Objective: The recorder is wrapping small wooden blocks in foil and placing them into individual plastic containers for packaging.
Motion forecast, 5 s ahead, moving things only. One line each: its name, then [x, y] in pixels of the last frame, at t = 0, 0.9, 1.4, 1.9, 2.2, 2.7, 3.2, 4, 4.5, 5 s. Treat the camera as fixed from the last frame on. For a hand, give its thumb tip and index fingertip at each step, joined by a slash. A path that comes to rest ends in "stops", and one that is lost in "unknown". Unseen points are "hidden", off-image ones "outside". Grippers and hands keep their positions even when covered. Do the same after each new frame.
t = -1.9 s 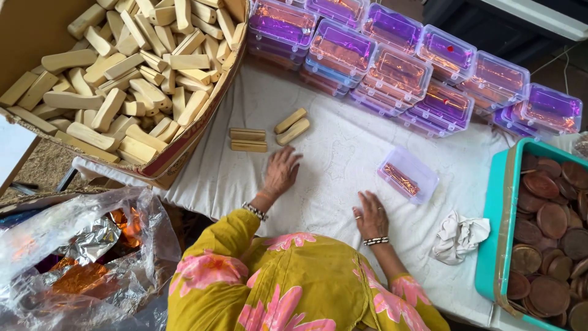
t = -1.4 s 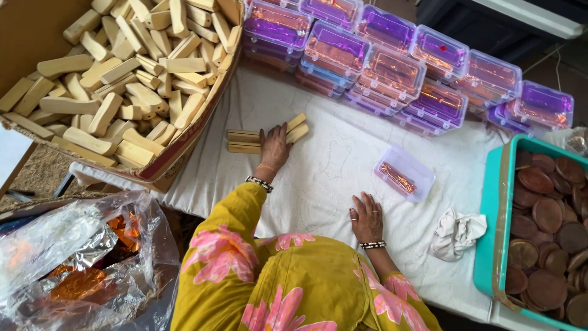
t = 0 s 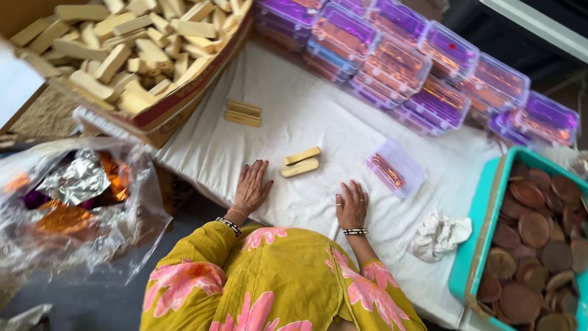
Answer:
orange and silver foil wrapper: hidden [107, 188] [116, 180] [140, 167] [192, 156] [205, 170] [200, 180] [276, 161] [299, 156] [309, 160]
crumpled silver and orange foil sheet: [75, 178] [75, 178] [75, 178] [75, 178] [75, 178] [75, 178] [107, 197] [73, 205] [39, 206] [42, 213]
left hand: [271, 182]/[265, 161] [107, 188]/[95, 186] [67, 184]/[76, 177] [210, 171]/[181, 152] [245, 180]/[233, 156] [247, 199]/[241, 181] [137, 191]/[166, 180] [110, 182]/[97, 180] [104, 179]/[83, 176] [88, 189]/[72, 187]
right hand: [337, 196]/[342, 183] [341, 198]/[346, 185] [340, 200]/[345, 187] [337, 195]/[342, 186] [327, 187]/[333, 175] [246, 175]/[242, 167] [240, 181]/[239, 178] [310, 174]/[309, 175] [327, 181]/[324, 182] [334, 184]/[331, 184]

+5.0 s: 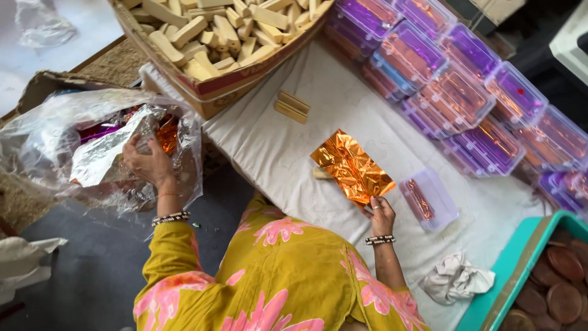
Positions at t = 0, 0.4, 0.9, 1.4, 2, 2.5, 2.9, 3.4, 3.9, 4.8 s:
pair of pale wooden blocks: [321, 173] [321, 173] [321, 173] [321, 173] [321, 173] [373, 167] [386, 180] [408, 202] [403, 204] [402, 210]
orange and silver foil wrapper: [353, 167] [356, 175] [357, 170] [324, 155] [301, 160] [304, 161] [311, 168] [367, 174] [352, 161] [347, 164]
crumpled silver and orange foil sheet: [110, 152] [96, 152] [138, 151] stops
left hand: [150, 141]/[138, 136] [140, 139]/[108, 133] [120, 140]/[111, 137] [310, 170]/[302, 153] [290, 177]/[291, 169] [292, 178]/[295, 171] [302, 181]/[303, 173] [346, 182]/[352, 171] [331, 181]/[351, 169] [338, 204]/[355, 178]
right hand: [373, 197]/[369, 196] [378, 204]/[375, 204] [377, 201]/[374, 202] [334, 194]/[332, 187] [418, 209]/[414, 187] [336, 187]/[350, 156] [360, 199]/[380, 181] [387, 216]/[412, 205] [385, 217]/[412, 206] [353, 203]/[368, 186]

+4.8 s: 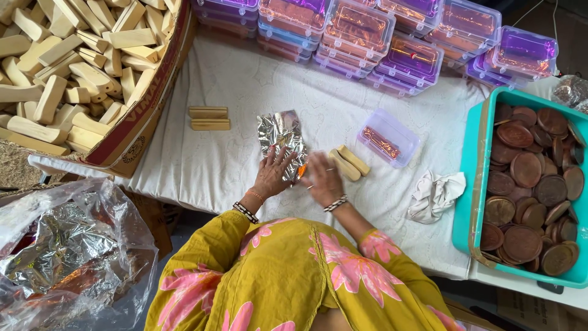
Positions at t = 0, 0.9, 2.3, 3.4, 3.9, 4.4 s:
pair of pale wooden blocks: [349, 163] [344, 162] [346, 162] [339, 162] [333, 162] [327, 172]
left hand: [292, 186]/[295, 154] [292, 188]/[299, 165] stops
right hand: [304, 179]/[309, 157] [354, 167]/[359, 155] [351, 169]/[363, 155] [337, 173]/[349, 156] [338, 169]/[343, 159] [326, 184]/[339, 164]

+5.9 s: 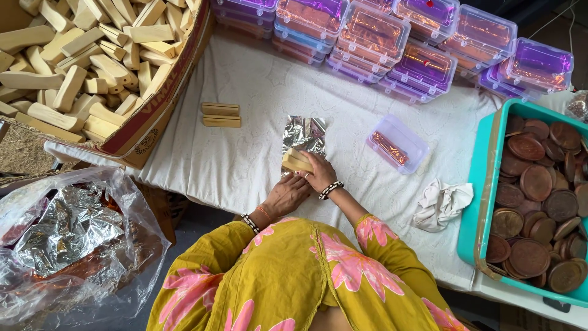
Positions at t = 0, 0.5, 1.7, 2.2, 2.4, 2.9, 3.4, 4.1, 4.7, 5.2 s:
pair of pale wooden blocks: [298, 161] [301, 172] [306, 172] [306, 168] [309, 164] hidden hidden hidden hidden hidden
left hand: [308, 195]/[309, 186] [295, 183]/[293, 157] [293, 188]/[294, 183] [293, 178]/[294, 173] [294, 170]/[294, 166] [291, 153]/[291, 145] [302, 164]/[304, 152] [294, 164]/[301, 150] [291, 152]/[293, 144] [293, 151]/[296, 133]
right hand: [299, 172]/[301, 149] [302, 186]/[303, 158] [319, 181]/[319, 161] [317, 183]/[316, 162] [321, 174]/[317, 156] [322, 157]/[320, 149] [321, 156]/[319, 150] [315, 165]/[312, 152] [320, 154]/[312, 143] [318, 153]/[314, 142]

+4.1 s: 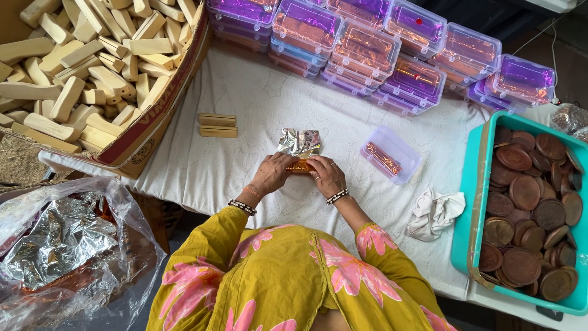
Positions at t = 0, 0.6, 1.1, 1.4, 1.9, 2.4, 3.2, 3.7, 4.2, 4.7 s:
orange and silver foil wrapper: [300, 152] [301, 153] [300, 154] [300, 156] [299, 165] stops
left hand: [291, 173]/[297, 158] [288, 161]/[290, 153] [290, 160]/[292, 142] [296, 170]/[293, 154] [292, 179]/[289, 163] [289, 165]/[286, 162] [294, 180]/[289, 160] [289, 173]/[287, 159] [288, 170]/[286, 162] [287, 166]/[291, 158]
right hand: [312, 173]/[308, 160] [316, 162]/[309, 152] [315, 161]/[310, 151] [307, 168]/[311, 153] [310, 180]/[309, 162] [311, 164]/[309, 160] [309, 176]/[309, 159] [310, 176]/[306, 161] [310, 171]/[308, 163] [310, 168]/[310, 162]

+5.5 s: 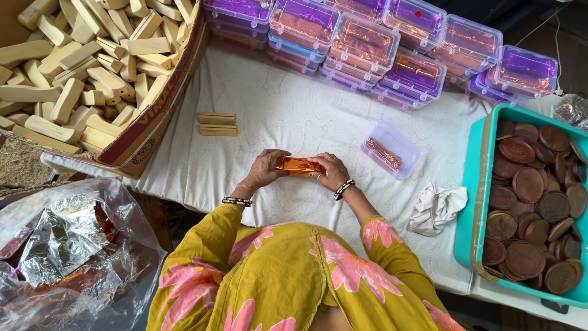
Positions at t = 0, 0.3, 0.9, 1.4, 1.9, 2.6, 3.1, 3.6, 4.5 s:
left hand: [288, 175]/[289, 154] [287, 169]/[287, 160] [287, 163]/[286, 160] [288, 172]/[292, 157] [290, 176]/[297, 152] [292, 160]/[294, 157] [302, 173]/[308, 169] [294, 169]/[303, 159] [291, 162]/[300, 143]
right hand: [311, 174]/[309, 159] [310, 170]/[308, 160] [313, 161]/[314, 156] [328, 174]/[323, 154] [329, 173]/[322, 151] [311, 169]/[313, 148] [311, 156]/[315, 156] [316, 156]/[310, 149] [321, 169]/[309, 161]

